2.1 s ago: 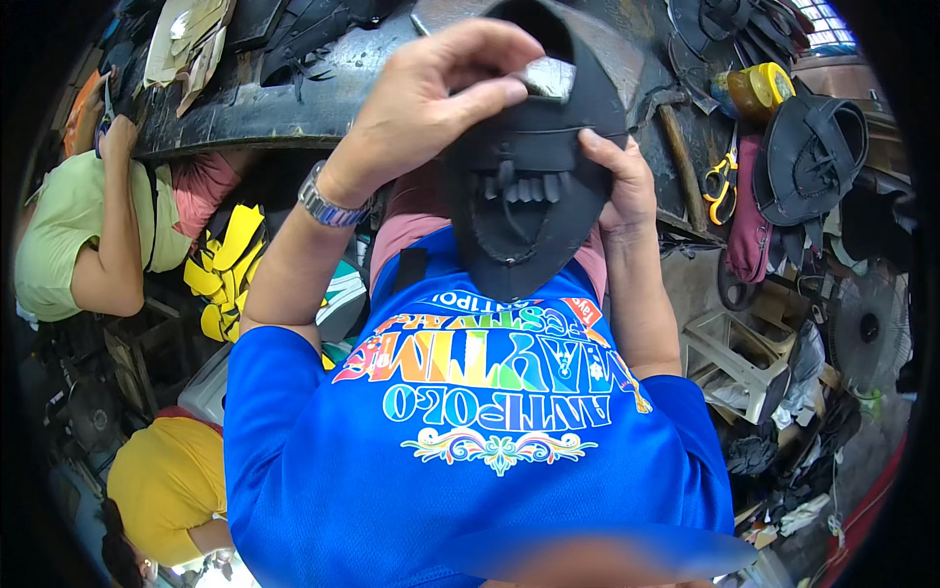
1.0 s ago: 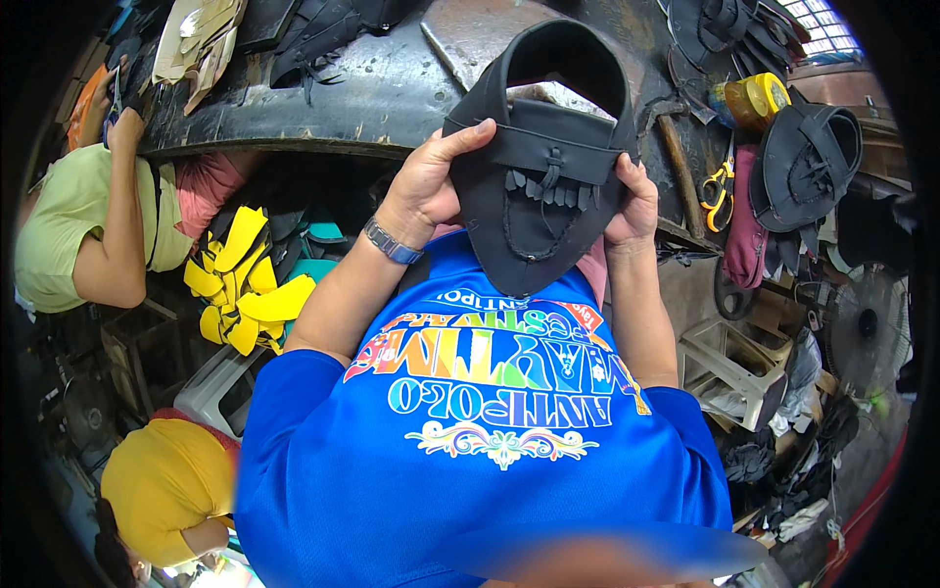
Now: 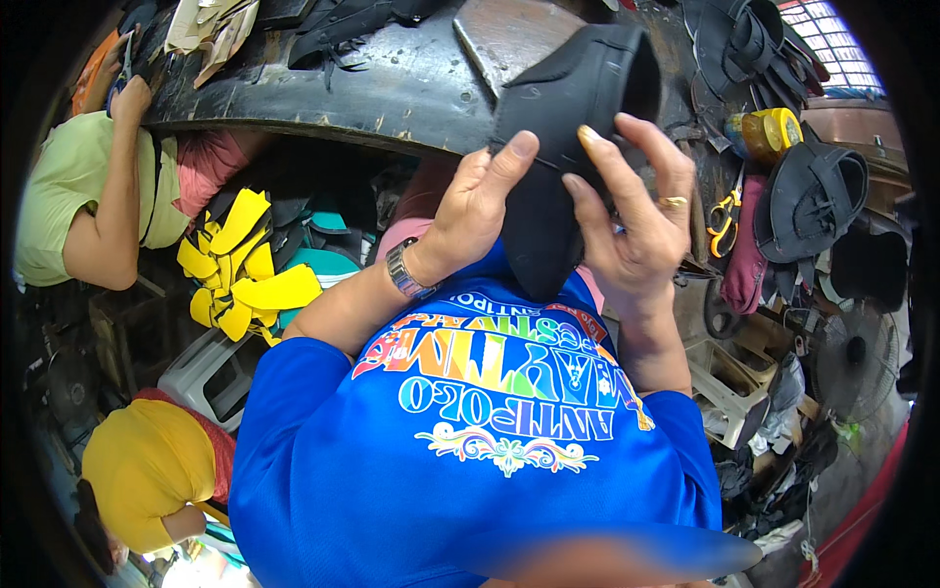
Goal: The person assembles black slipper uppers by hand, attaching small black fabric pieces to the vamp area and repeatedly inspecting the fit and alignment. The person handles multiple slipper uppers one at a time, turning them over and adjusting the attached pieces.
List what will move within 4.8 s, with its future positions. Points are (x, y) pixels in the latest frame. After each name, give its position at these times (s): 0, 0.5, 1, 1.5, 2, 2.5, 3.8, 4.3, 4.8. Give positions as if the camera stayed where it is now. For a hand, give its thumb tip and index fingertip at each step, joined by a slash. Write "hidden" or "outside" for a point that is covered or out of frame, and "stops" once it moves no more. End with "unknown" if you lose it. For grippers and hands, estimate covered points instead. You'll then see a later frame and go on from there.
black fringed slipper upper: (566, 140) (552, 140) (547, 142) (540, 139) (540, 150) (548, 158) (549, 152) (559, 148) (558, 116)
left hand: (523, 132)/(562, 145) (524, 138)/(546, 152) (522, 137)/(541, 152) (531, 159)/(538, 145) (501, 123)/(515, 104) (495, 131)/(504, 108) (484, 91)/(533, 102) (493, 88)/(546, 103) (499, 61)/(521, 53)
right hand: (576, 184)/(589, 138) (566, 172)/(571, 148) (568, 164)/(570, 153) (559, 152)/(559, 144) (657, 155)/(738, 138) (631, 177)/(605, 133) (611, 173)/(578, 134) (616, 167)/(594, 122) (612, 155)/(598, 100)

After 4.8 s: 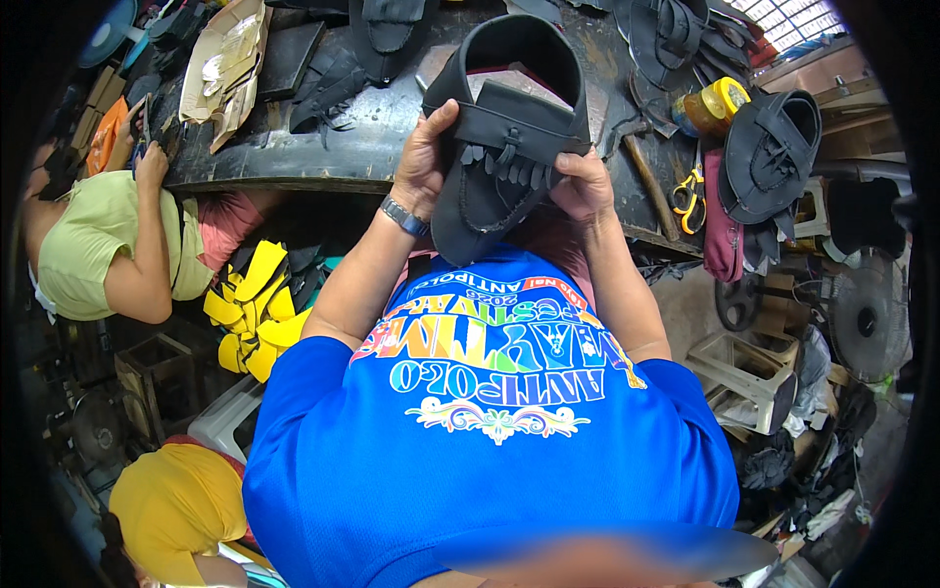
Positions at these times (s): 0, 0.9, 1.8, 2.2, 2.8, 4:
black fringed slipper upper: (507, 140) (528, 111) (499, 97) (502, 94) (491, 99) (495, 110)
wooden-handled hammer: (645, 175) (645, 175) (645, 175) (640, 159) (527, 121) (525, 132)
left hand: (451, 105)/(469, 95) (503, 84)/(502, 73) (417, 78)/(423, 64) (426, 75)/(429, 61) (422, 77)/(426, 64) (418, 82)/(431, 76)
right hand: (558, 161)/(539, 118) (546, 104)/(542, 82) (495, 168)/(497, 123) (645, 181)/(650, 150) (519, 138)/(522, 106) (532, 145)/(529, 113)

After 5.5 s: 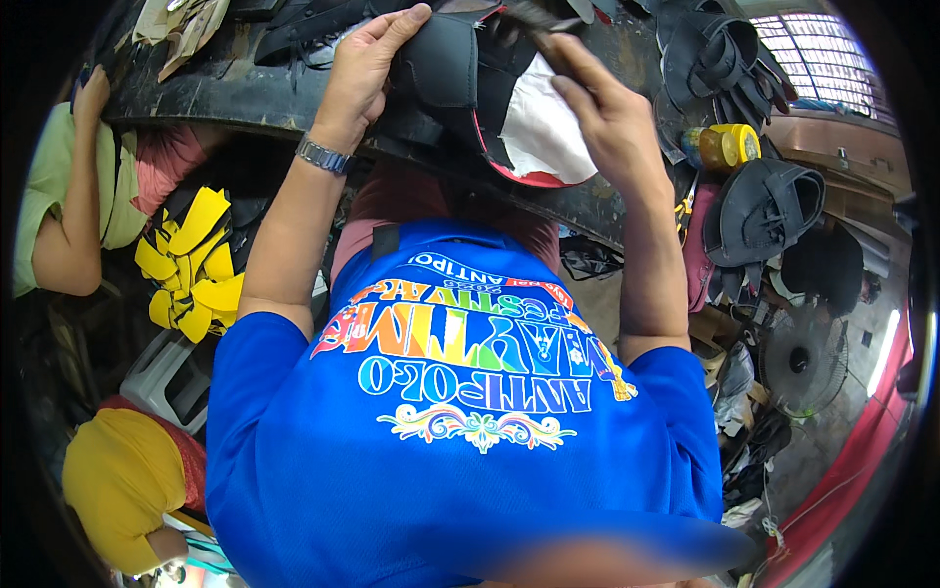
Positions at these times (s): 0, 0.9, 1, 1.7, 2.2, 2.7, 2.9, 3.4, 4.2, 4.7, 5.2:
black fringed slipper upper: (492, 96) (490, 95) (488, 96) (483, 96) (476, 101) (455, 91) (444, 92) (444, 90) (477, 98) (480, 98) (485, 96)
wooden-handled hammer: (555, 56) (549, 105) (587, 86) (572, 103) (526, 78) (551, 82) (581, 79) (533, 104) (550, 84) (598, 103) (576, 121)
left hand: (408, 18)/(424, 16) (408, 17)/(421, 16) (403, 19)/(417, 17) (389, 19)/(406, 21) (396, 23)/(414, 22) (374, 21)/(393, 18) (360, 19)/(381, 20) (366, 14)/(388, 17) (404, 20)/(416, 20) stops
right hand: (554, 82)/(558, 41) (558, 141)/(561, 95) (582, 130)/(595, 84) (577, 131)/(585, 86) (530, 111)/(532, 69) (535, 111)/(540, 68) (558, 116)/(578, 68) (521, 134)/(525, 87) (549, 111)/(560, 76) (572, 133)/(585, 93) (571, 154)/(583, 120)

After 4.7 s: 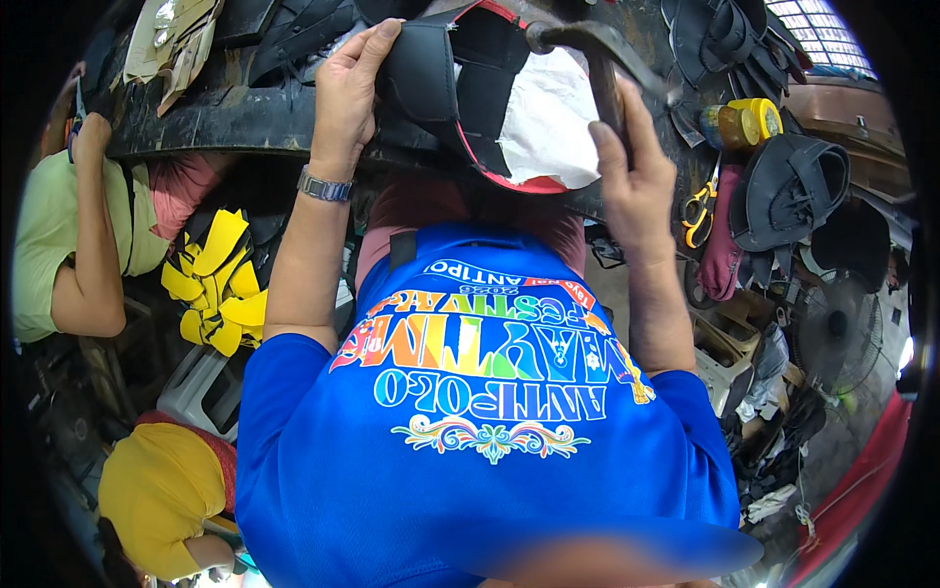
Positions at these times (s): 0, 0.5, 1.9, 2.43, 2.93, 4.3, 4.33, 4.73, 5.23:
black fringed slipper upper: (485, 96) (490, 92) (553, 123) (550, 130) (797, 164) (796, 189) stops
wooden-handled hammer: (605, 91) (587, 111) (660, 156) stops
black fringed slipper upper: outside outside outside outside outside outside outside outside (495, 78)
left hand: (390, 29)/(404, 25) (390, 27)/(409, 27) (480, 73)/(522, 75) (499, 82)/(529, 85) (547, 121)/(563, 119) (525, 100)/(527, 91) (525, 100)/(528, 91) (523, 90)/(521, 66) (432, 70)/(452, 54)
right hand: (581, 126)/(591, 81) (585, 146)/(594, 108) (639, 137)/(591, 103) (643, 147)/(693, 109) (827, 212)/(837, 195) outside outside outside (554, 102)/(570, 67)

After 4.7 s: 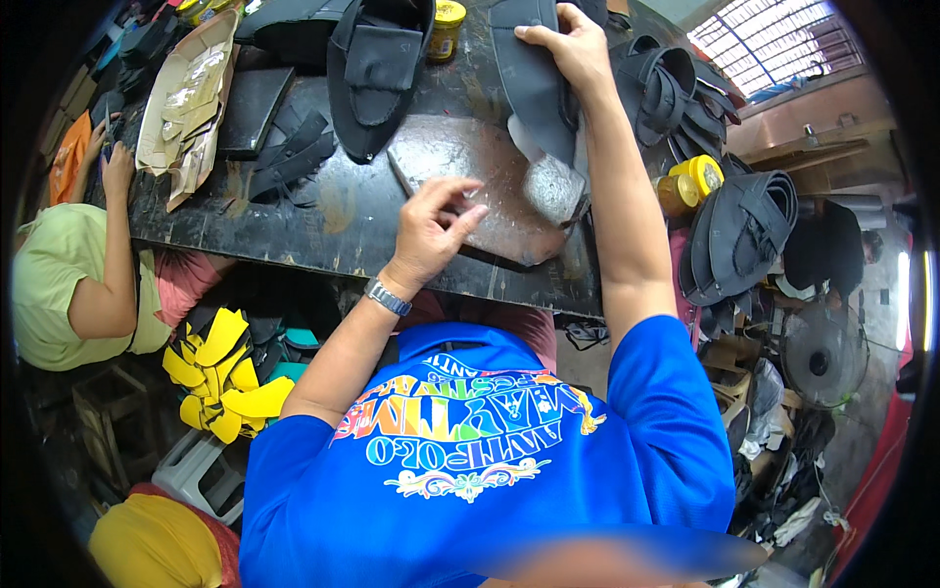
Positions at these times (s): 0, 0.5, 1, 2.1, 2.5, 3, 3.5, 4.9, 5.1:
black fringed slipper upper: (535, 81) (444, 200) (491, 231) (440, 215) (446, 212) (506, 266) (513, 277) (501, 275) (500, 276)
small black strap with tassel: hidden hidden hidden (555, 211) (555, 232) (554, 272) (541, 274) (524, 273) (522, 274)
left hand: (477, 206)/(474, 184) (400, 195)/(417, 177) (436, 196)/(473, 195) (377, 185)/(411, 180) (385, 179)/(420, 174) (473, 206)/(502, 209) (501, 245)/(522, 238) (493, 248)/(512, 243) (497, 253)/(512, 243)
right hand: (515, 35)/(528, 24) (499, 217)/(508, 185) (617, 152)/(619, 145) (579, 198)/(601, 168) (536, 229)/(527, 213) (568, 261)/(569, 243) (561, 273)/(569, 228) (538, 265)/(542, 232) (536, 264)/(538, 231)

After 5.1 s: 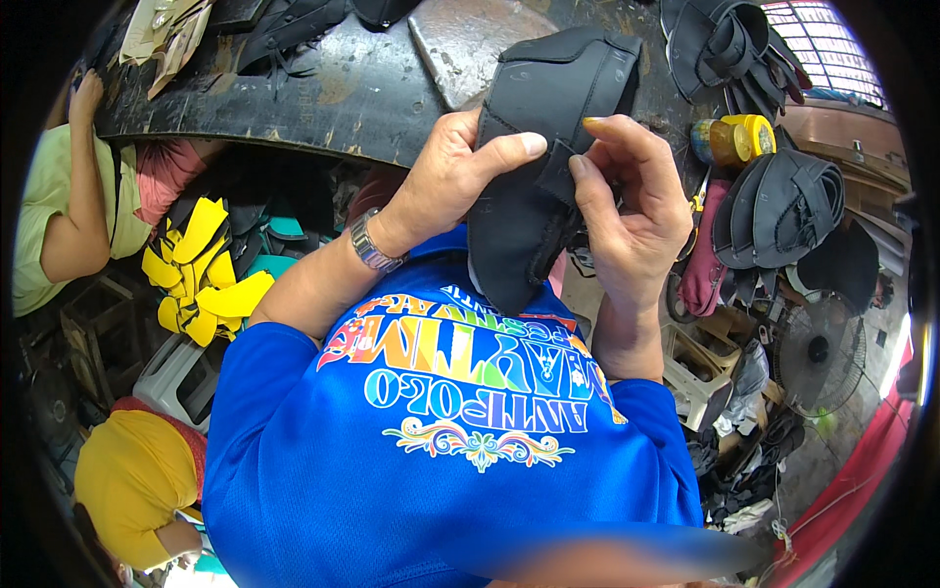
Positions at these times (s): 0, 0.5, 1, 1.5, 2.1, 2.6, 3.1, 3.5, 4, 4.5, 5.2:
black fringed slipper upper: (540, 165) (533, 165) (526, 173) (522, 172) (509, 160) (497, 159) (494, 158) (485, 160) (483, 159) (484, 161) (490, 169)
small black strap with tassel: (561, 173) (559, 168) (556, 152) (551, 152) (543, 154) (528, 157) (520, 159) (509, 162) (492, 158) (493, 160) (499, 170)
left hand: (534, 142)/(551, 136) (539, 144)/(550, 132) (537, 125)/(551, 117) (530, 127)/(544, 120) (494, 135)/(507, 117) (473, 126)/(484, 107) (457, 129)/(473, 111) (444, 131)/(464, 114) (409, 103)/(376, 41) (477, 122)/(488, 101) (540, 148)/(535, 116)
right hand: (579, 165)/(592, 124) (565, 166)/(579, 119) (561, 183)/(561, 162) (551, 198)/(541, 174) (564, 171)/(593, 128) (561, 165)/(572, 138) (575, 164)/(610, 121) (563, 168)/(596, 132) (544, 165)/(573, 131) (546, 167)/(575, 130) (557, 155)/(579, 124)

